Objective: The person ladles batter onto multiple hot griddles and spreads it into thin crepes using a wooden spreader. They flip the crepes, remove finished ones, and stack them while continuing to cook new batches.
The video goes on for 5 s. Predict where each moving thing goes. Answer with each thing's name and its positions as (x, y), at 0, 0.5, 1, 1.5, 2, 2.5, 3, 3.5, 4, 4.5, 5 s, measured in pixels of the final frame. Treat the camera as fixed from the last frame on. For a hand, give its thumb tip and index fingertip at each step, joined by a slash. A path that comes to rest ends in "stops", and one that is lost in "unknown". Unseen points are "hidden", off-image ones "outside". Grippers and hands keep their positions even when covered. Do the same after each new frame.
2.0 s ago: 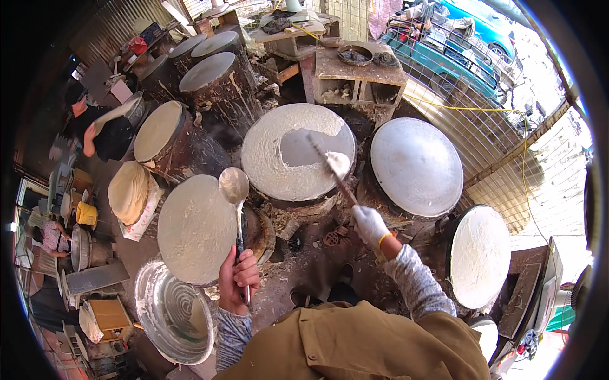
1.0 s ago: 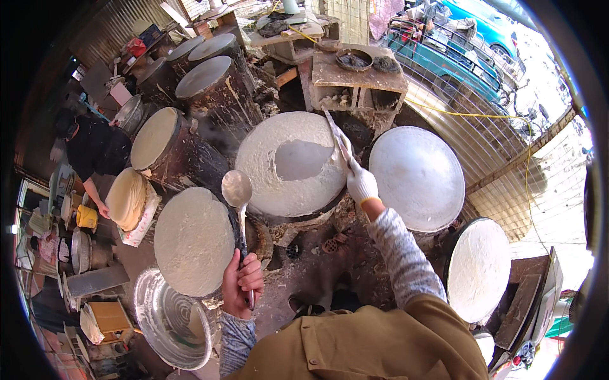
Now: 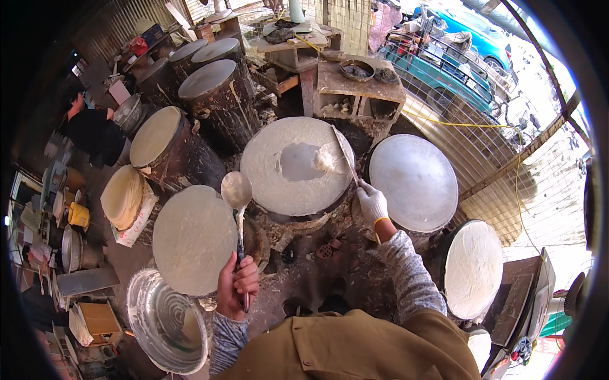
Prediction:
metal ladle with dark handle: (240, 222) (238, 229) (234, 235) (232, 236) (230, 237) (234, 236) (241, 230) (248, 222) (252, 195) (229, 185) (115, 305)
long wooden spreader stick: (347, 160) (324, 185) (327, 191) (293, 190) (318, 166) (324, 162) (296, 171) (293, 170) (298, 182) (278, 197) (304, 205)
left hand: (234, 251)/(239, 265) (231, 256)/(235, 270) (229, 261)/(233, 276) unknown
right hand: (357, 191)/(358, 183) (342, 218)/(344, 209) (342, 219)/(343, 209) (308, 222)/(309, 211) (345, 197)/(341, 182) (338, 187)/(339, 182) (320, 194)/(320, 188) (310, 195)/(311, 191) (320, 211)/(321, 206) (313, 231)/(299, 227) (321, 225)/(311, 224)

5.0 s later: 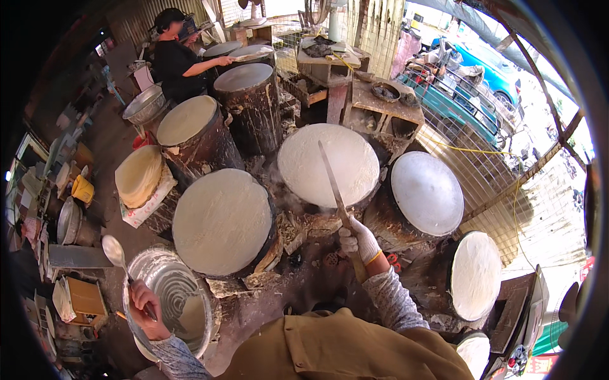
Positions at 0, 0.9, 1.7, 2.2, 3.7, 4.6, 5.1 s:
metal ladle with dark handle: (125, 270) (188, 340) (193, 332) (194, 331) (193, 344) (167, 330) (87, 339)
long wooden spreader stick: (338, 198) (383, 251) (321, 238) (318, 235) (200, 306) (190, 318) (125, 317)
left hand: (128, 284)/(131, 294) (191, 346)/(194, 351) (207, 332)/(211, 340) (208, 332)/(212, 341) (202, 342)/(202, 343) (175, 345)/(182, 351) (108, 365)/(121, 370)
right hand: (351, 217)/(342, 215) (347, 298)/(348, 309) (332, 228)/(328, 234) (330, 224)/(328, 230) (213, 303)/(211, 299) (215, 318)/(214, 314) (157, 317)/(149, 310)

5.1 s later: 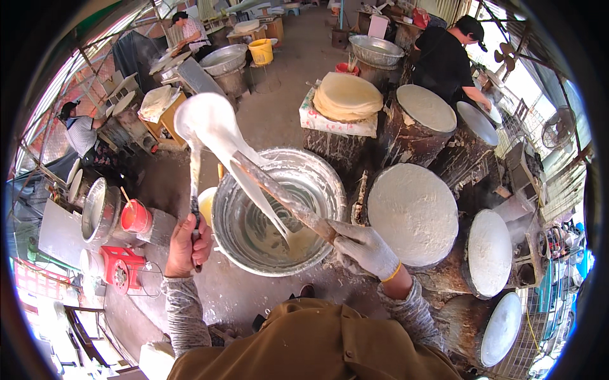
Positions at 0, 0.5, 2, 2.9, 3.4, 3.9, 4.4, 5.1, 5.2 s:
metal ladle with dark handle: (195, 166) (180, 162) (259, 206) (412, 239) (519, 324) (505, 341) (545, 305) (513, 308) (518, 310)
long wooden spreader stick: (288, 200) (281, 186) (299, 239) (425, 256) (506, 343) (480, 365) (492, 356) (501, 339) (506, 334)
left hand: (189, 213)/(199, 230) (177, 208)/(189, 226) (250, 212)/(248, 220) (391, 249)/(390, 266) (511, 323)/(504, 332) (496, 339)/(490, 335) (530, 307)/(524, 309) (504, 305)/(501, 313) (508, 306)/(505, 314)
right hand: (338, 241)/(326, 223) (330, 228)/(320, 211) (325, 273)/(324, 262) (422, 310)/(427, 298) (475, 369)/(477, 362) (461, 369)/(465, 369) (464, 367)/(472, 369) (487, 342)/(488, 343) (492, 341)/(492, 341)

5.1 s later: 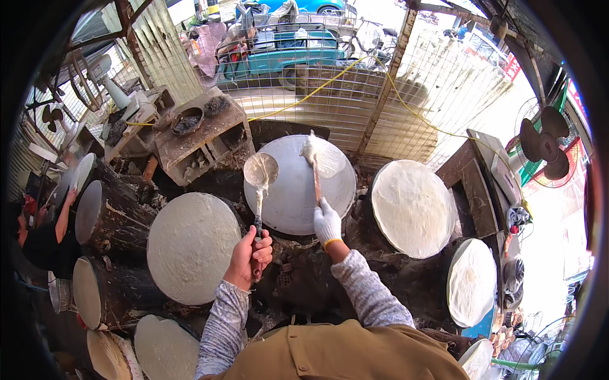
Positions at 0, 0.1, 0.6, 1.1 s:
metal ladle with dark handle: (259, 201) (260, 196) (248, 210) (227, 210)
long wooden spreader stick: (316, 175) (309, 167) (307, 166) (336, 162)
left hand: (252, 225)/(264, 234) (253, 223)/(262, 233) (238, 241)/(242, 256) (221, 258)/(229, 280)
right hand: (318, 206)/(321, 198) (317, 196)/(319, 189) (321, 198)/(322, 191) (350, 192)/(352, 186)

